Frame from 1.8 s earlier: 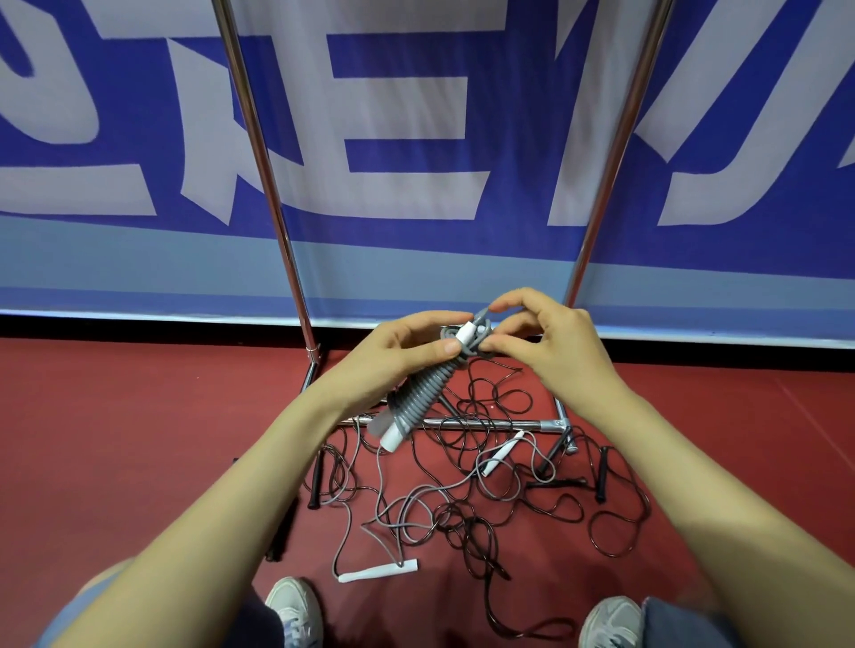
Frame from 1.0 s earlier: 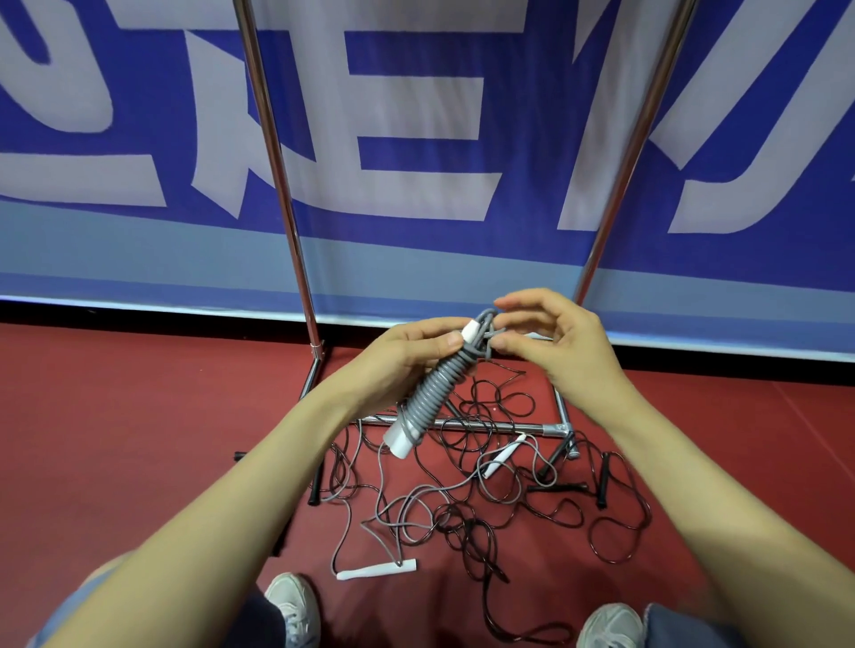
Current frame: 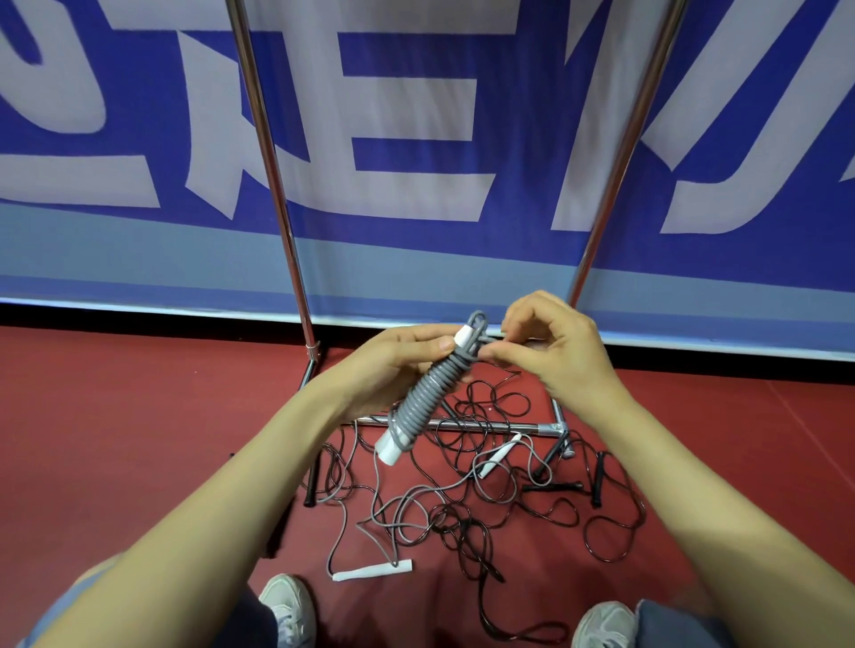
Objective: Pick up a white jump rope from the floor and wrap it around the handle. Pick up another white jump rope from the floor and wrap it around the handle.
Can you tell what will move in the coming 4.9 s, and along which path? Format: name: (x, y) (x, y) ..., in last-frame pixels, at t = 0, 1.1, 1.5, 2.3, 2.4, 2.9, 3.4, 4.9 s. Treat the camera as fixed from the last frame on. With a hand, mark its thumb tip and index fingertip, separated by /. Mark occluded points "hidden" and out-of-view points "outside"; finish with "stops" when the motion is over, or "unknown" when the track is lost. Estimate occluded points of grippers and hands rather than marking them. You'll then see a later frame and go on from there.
white-handled jump rope, coiled bundle: (430, 391) (440, 406) (441, 426) (445, 403) (442, 398) (422, 385) (342, 417) (281, 532)
left hand: (463, 349)/(483, 339) (492, 365)/(493, 346) (489, 388)/(492, 386) (456, 367)/(429, 356) (453, 362)/(432, 351) (407, 405)/(415, 356) (322, 435)/(341, 394) (321, 469)/(333, 448)
right hand: (478, 351)/(502, 333) (515, 305)/(512, 315) (530, 316)/(527, 325) (447, 431)/(440, 362) (442, 421)/(437, 357) (420, 410)/(426, 337) (342, 433)/(353, 397) (368, 460)/(376, 424)

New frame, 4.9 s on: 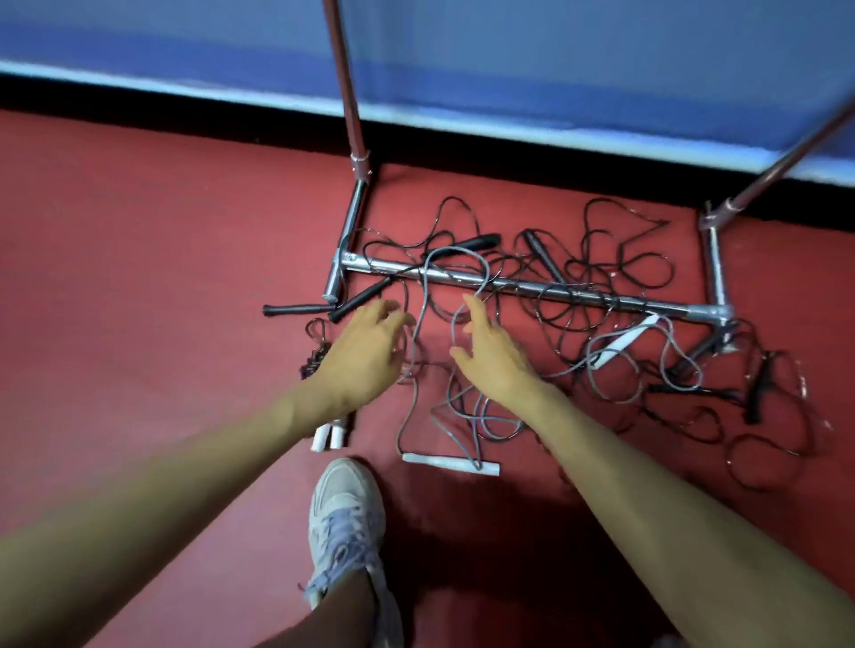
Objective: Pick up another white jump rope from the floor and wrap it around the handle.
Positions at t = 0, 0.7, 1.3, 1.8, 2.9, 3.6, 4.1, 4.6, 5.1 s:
white-handled jump rope with long grey cord: (481, 394) (516, 381) (529, 360) (573, 320) (642, 354) (632, 316) (733, 368) (691, 319) (643, 271)
left hand: (389, 357)/(403, 325) (526, 376)/(516, 360) (546, 356)/(546, 355) (567, 328)/(557, 286) outside outside outside outside (712, 179)/(669, 201)
right hand: (455, 347)/(467, 293) (580, 373)/(561, 345) (567, 355)/(566, 351) (744, 296)/(709, 295) outside (840, 284)/(828, 307) outside (720, 318)/(735, 293) (840, 233)/outside

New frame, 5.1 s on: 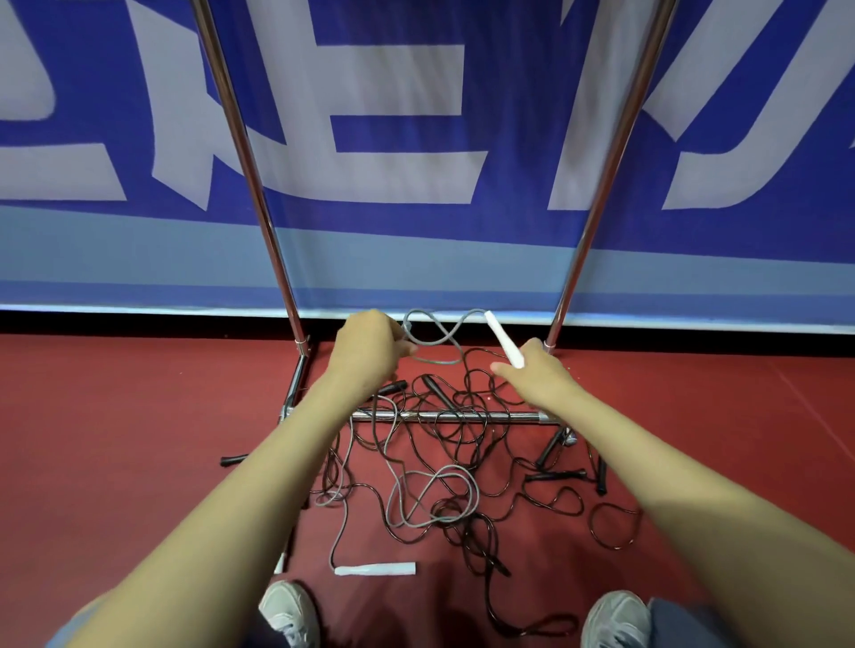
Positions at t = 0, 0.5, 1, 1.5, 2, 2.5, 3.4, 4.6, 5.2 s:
white-handled jump rope with long grey cord: (434, 387) (436, 395) (459, 366) (455, 396) (469, 368) (460, 365) (455, 422) (476, 420) (487, 422)
left hand: (414, 348)/(400, 358) (438, 357)/(426, 354) (436, 392)/(420, 386) (475, 340)/(466, 357) (420, 377)/(414, 379) (467, 387)/(462, 386) (474, 346)/(449, 350) (482, 339)/(473, 339) (467, 355)/(459, 359)
right hand: (493, 360)/(515, 360) (481, 364)/(471, 337) (532, 308)/(524, 306) (468, 355)/(470, 357) (510, 326)/(512, 309) (481, 306)/(478, 318) (461, 367)/(469, 364) (467, 362)/(477, 375) (466, 370)/(467, 351)

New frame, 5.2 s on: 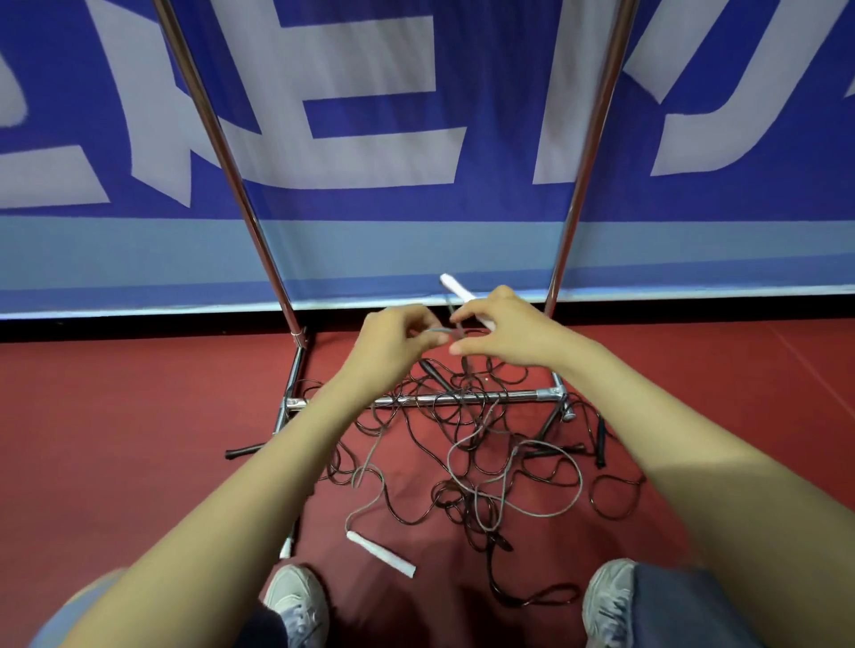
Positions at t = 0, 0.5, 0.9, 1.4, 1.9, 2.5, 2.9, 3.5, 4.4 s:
white-handled jump rope with long grey cord: (470, 401) (472, 400) (461, 380) (462, 391) (473, 382) (458, 391) (466, 367) (445, 379) (456, 386)
left hand: (447, 336)/(439, 340) (413, 371)/(409, 368) (447, 410)/(448, 410) (410, 339)/(417, 342) (346, 338)/(361, 326) (434, 318)/(438, 329) (434, 384)/(423, 378) (441, 319)/(426, 309) (438, 323)/(445, 334)
right hand: (448, 350)/(449, 332) (487, 359)/(476, 300) (475, 285)/(466, 297) (457, 354)/(455, 267) (461, 333)/(460, 280) (434, 328)/(430, 333) (469, 278)/(466, 293) (438, 320)/(434, 332) (448, 333)/(445, 337)

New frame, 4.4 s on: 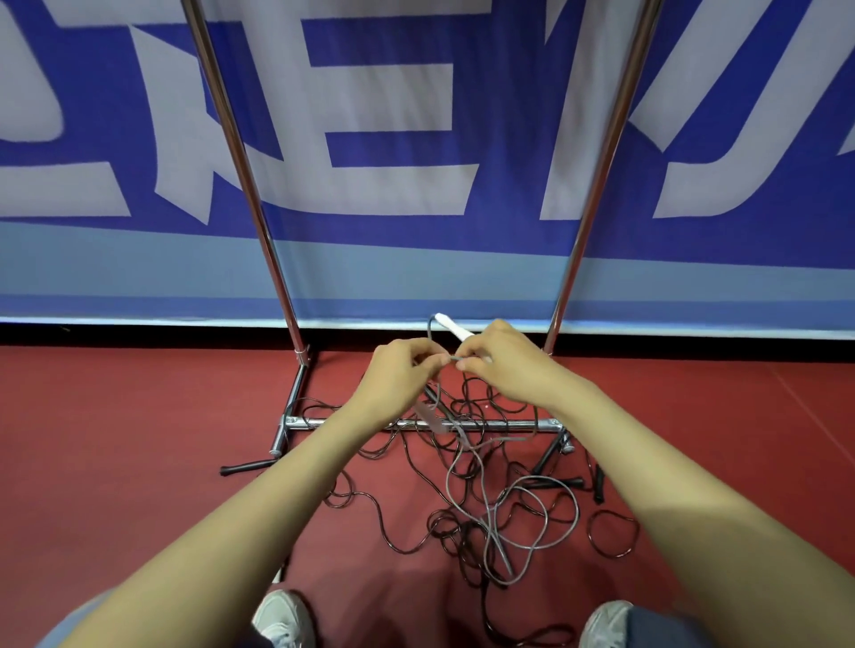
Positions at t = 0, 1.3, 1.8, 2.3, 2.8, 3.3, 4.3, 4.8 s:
white-handled jump rope with long grey cord: (461, 414) (451, 365) (473, 365) (503, 306) (485, 301) (475, 294) (442, 343) (449, 318)
left hand: (447, 352)/(453, 363) (426, 326)/(400, 312) (405, 289)/(415, 357) (412, 317)/(413, 345) (489, 352)/(478, 291) (474, 342)/(477, 294) (379, 302)/(383, 303) (436, 304)/(422, 282)
right hand: (455, 361)/(452, 365) (436, 360)/(423, 336) (480, 378)/(443, 325) (538, 321)/(504, 273) (476, 281)/(490, 245) (455, 285)/(473, 246) (451, 372)/(425, 303) (441, 344)/(441, 270)

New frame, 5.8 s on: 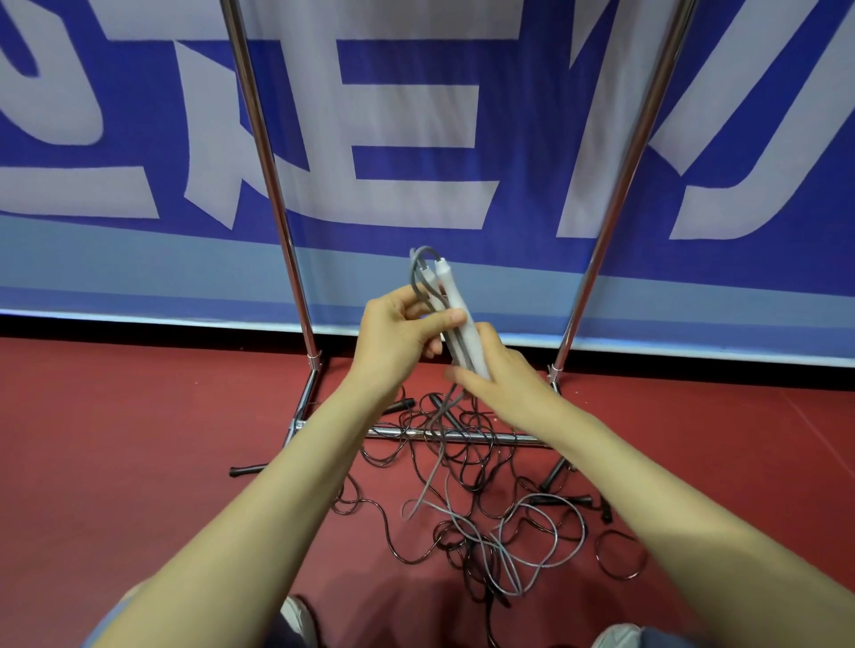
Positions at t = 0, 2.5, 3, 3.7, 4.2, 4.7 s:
white-handled jump rope with long grey cord: (457, 325) (460, 398) (483, 318) (477, 311) (454, 443) (474, 369)
left hand: (459, 314)/(453, 305) (467, 363)/(452, 361) (472, 339)/(479, 359) (476, 364)/(475, 368) (453, 408)/(451, 409) (468, 377)/(456, 365)
right hand: (448, 365)/(461, 342) (478, 423)/(477, 394) (486, 350)/(501, 327) (488, 338)/(472, 290) (476, 463)/(439, 437) (479, 388)/(477, 362)

